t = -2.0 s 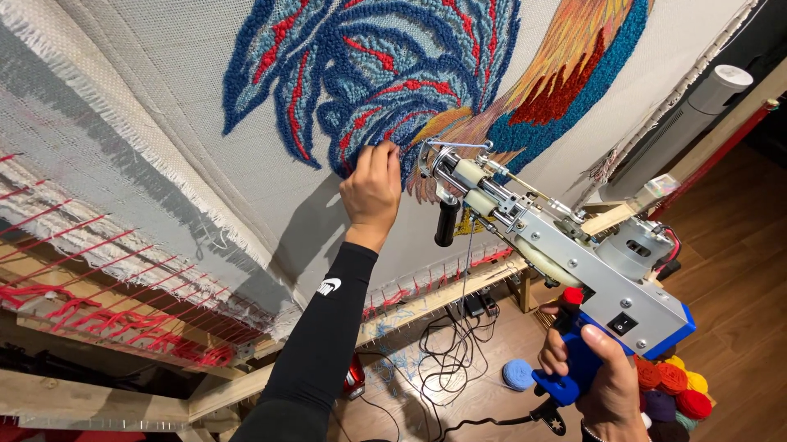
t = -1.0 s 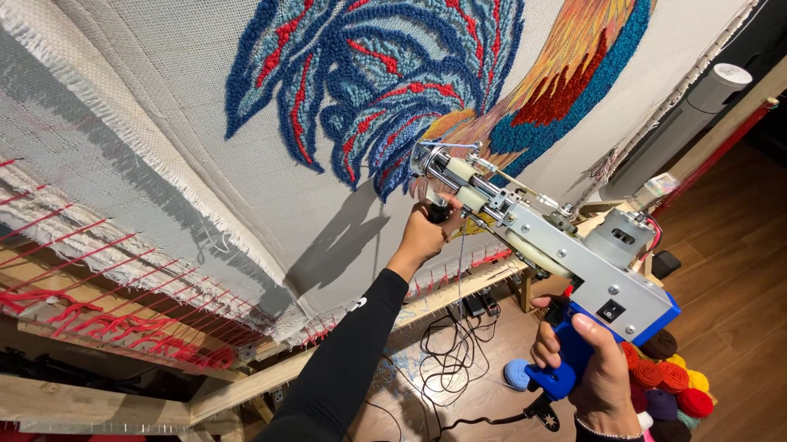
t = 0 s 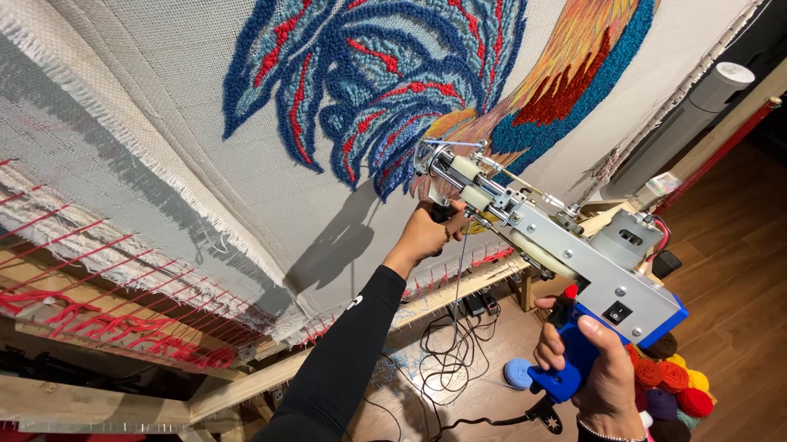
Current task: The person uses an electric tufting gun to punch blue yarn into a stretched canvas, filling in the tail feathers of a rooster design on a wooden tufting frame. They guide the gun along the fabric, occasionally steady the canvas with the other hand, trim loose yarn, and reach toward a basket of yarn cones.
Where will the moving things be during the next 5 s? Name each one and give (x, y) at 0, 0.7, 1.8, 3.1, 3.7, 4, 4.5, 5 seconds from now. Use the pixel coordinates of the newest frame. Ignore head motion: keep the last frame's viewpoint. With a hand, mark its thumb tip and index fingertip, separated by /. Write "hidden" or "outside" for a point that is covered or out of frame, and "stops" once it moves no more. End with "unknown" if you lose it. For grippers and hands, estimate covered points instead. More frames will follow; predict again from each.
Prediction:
silver and blue electric tufting gun: (563, 253) (548, 241) (523, 228) (568, 254) (554, 248) (550, 249) (562, 256) (562, 254)
left hand: (466, 217)/(466, 213) (457, 204)/(458, 199) (435, 170)/(426, 200) (474, 215)/(477, 216) (462, 216)/(459, 220) (460, 214)/(457, 216) (466, 223)/(463, 220) (462, 218)/(462, 216)
right hand: (586, 320)/(542, 301) (566, 305)/(526, 291) (529, 286)/(506, 282) (591, 325)/(547, 306) (577, 316)/(535, 302) (572, 316)/(532, 302) (588, 322)/(543, 309) (588, 319)/(542, 304)

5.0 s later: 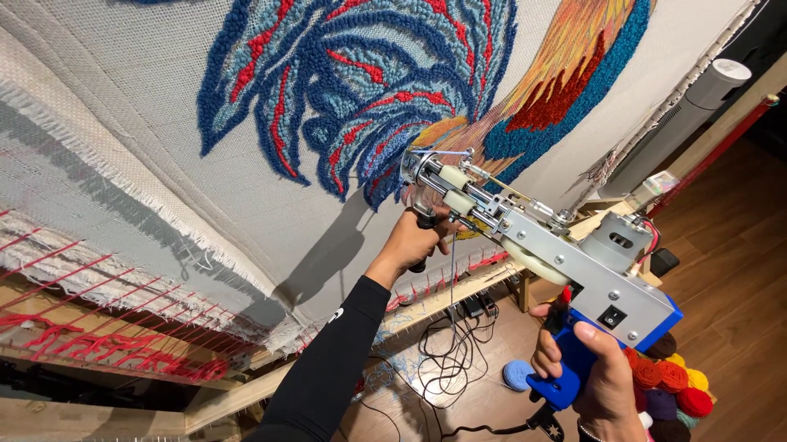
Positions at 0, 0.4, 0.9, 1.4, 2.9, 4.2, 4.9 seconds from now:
silver and blue electric tufting gun: (556, 259) (513, 248) (513, 237) (513, 234) (521, 219) (585, 261) (577, 262)
left hand: (455, 223)/(456, 221) (436, 202)/(431, 203) (432, 188)/(428, 201) (433, 186)/(430, 196) (431, 179)/(433, 171) (478, 220)/(480, 204) (435, 220)/(441, 189)
right hand: (581, 326)/(537, 311) (516, 309)/(496, 295) (518, 299)/(494, 292) (515, 297)/(497, 288) (521, 281)/(502, 286) (593, 345)/(556, 317) (583, 345)/(550, 315)

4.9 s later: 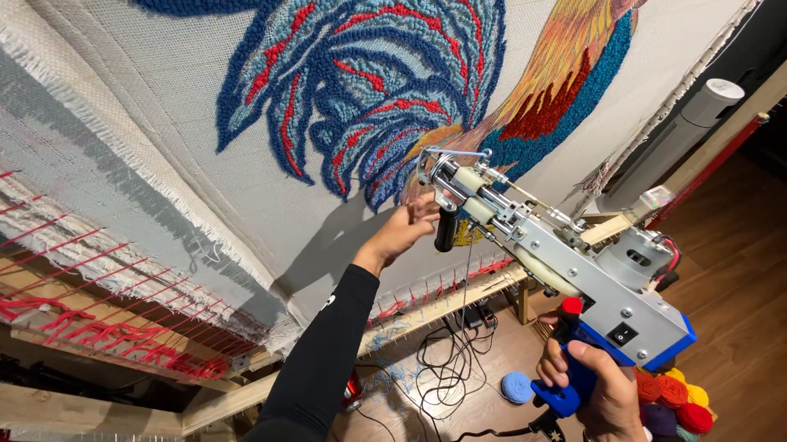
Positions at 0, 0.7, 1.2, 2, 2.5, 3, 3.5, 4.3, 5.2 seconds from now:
silver and blue electric tufting gun: (571, 265) (554, 264) (548, 259) (499, 242) (498, 246) (506, 239) (509, 229) (562, 255) (556, 262)
left hand: (436, 225)/(442, 196) (465, 231)/(460, 236) (462, 228)/(458, 230) (414, 200)/(418, 198) (433, 189)/(423, 211) (430, 187)/(419, 202) (424, 184)/(416, 205) (466, 203)/(466, 211) (461, 219)/(465, 223)
right hand: (577, 345)/(545, 318) (561, 339)/(534, 313) (555, 333)/(529, 308) (491, 308)/(482, 297) (498, 313)/(498, 296) (503, 302)/(492, 291) (504, 301)/(487, 292) (574, 333)/(536, 308) (565, 340)/(536, 313)

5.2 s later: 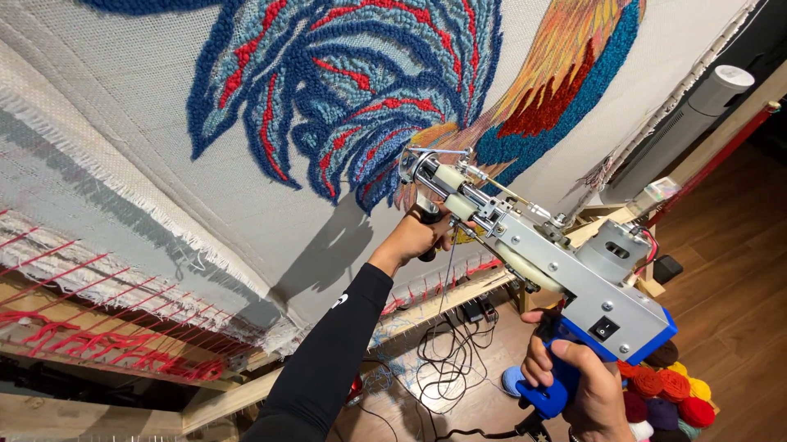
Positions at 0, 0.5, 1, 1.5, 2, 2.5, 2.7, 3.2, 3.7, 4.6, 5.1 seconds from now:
silver and blue electric tufting gun: (550, 264) (539, 253) (499, 243) (530, 250) (575, 270) (598, 277) (594, 276) (570, 272) (553, 263) (515, 248) (502, 243)
left hand: (453, 218)/(458, 222) (451, 206)/(458, 215) (421, 192)/(425, 204) (446, 206)/(443, 211) (471, 225)/(471, 215) (394, 139)/(403, 138) (398, 143)/(405, 144) (469, 239)/(451, 241) (461, 224)/(454, 227) (438, 203)/(436, 212) (433, 193)/(425, 205)
right hand: (558, 346)/(529, 317) (540, 333)/(518, 306) (491, 311)/(486, 295) (531, 327)/(524, 311) (583, 353)/(564, 323) (603, 368)/(570, 337) (600, 365)/(576, 326) (576, 364)/(545, 325) (562, 352)/(533, 317) (505, 324)/(501, 305) (493, 314)/(480, 297)

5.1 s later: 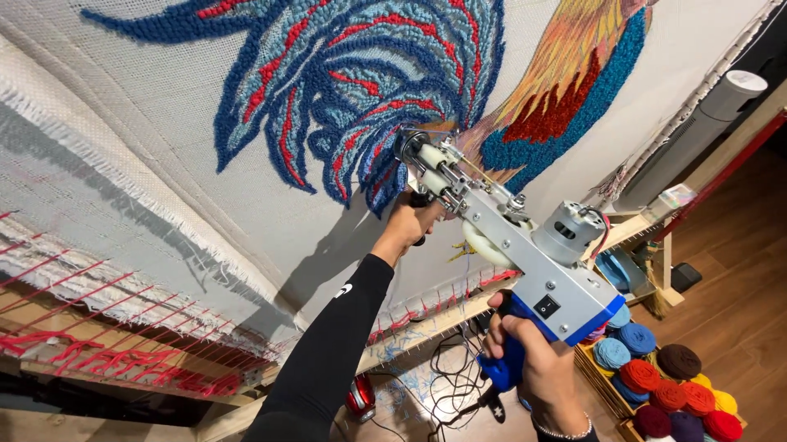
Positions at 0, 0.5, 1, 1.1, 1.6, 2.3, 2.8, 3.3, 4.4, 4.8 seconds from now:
silver and blue electric tufting gun: (515, 250) (525, 241) (593, 273) (597, 272) (481, 274) (404, 301) (405, 304) (446, 287) (574, 264) (573, 262)
left hand: (444, 203)/(436, 214) (452, 201)/(443, 199) (485, 216)/(487, 213) (485, 220)/(481, 226) (394, 267)/(393, 264) (339, 306)/(332, 300) (340, 305)/(336, 301) (371, 286)/(369, 285) (468, 235)/(473, 239) (465, 244)/(464, 249)
right hand: (509, 320)/(495, 303) (523, 317)/(502, 296) (602, 362)/(564, 325) (606, 362)/(567, 328) (669, 283)/(568, 259) (428, 174)/(437, 186) (411, 183)/(415, 150) (515, 338)/(488, 337) (590, 331)/(558, 325) (591, 328)/(557, 322)

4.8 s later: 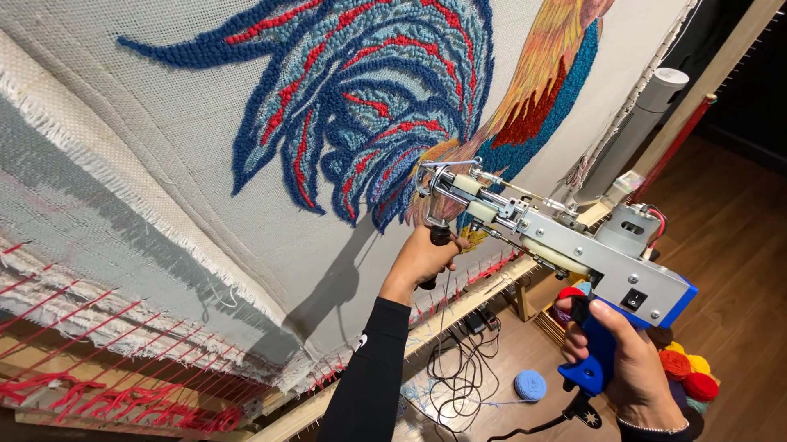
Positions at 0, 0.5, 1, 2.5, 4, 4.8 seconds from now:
silver and blue electric tufting gun: (567, 246) (565, 244) (568, 245) (523, 229) (531, 226) (531, 214)
left hand: (461, 244)/(461, 248) (459, 240)/(464, 245) (461, 247)/(461, 253) (421, 211)/(425, 213) (436, 199)/(429, 218) (437, 197)/(425, 206)
right hand: (596, 304)/(561, 304) (594, 302)/(562, 303) (599, 302)/(564, 302) (548, 283)/(511, 294) (557, 279)/(527, 287) (565, 269)/(525, 284)

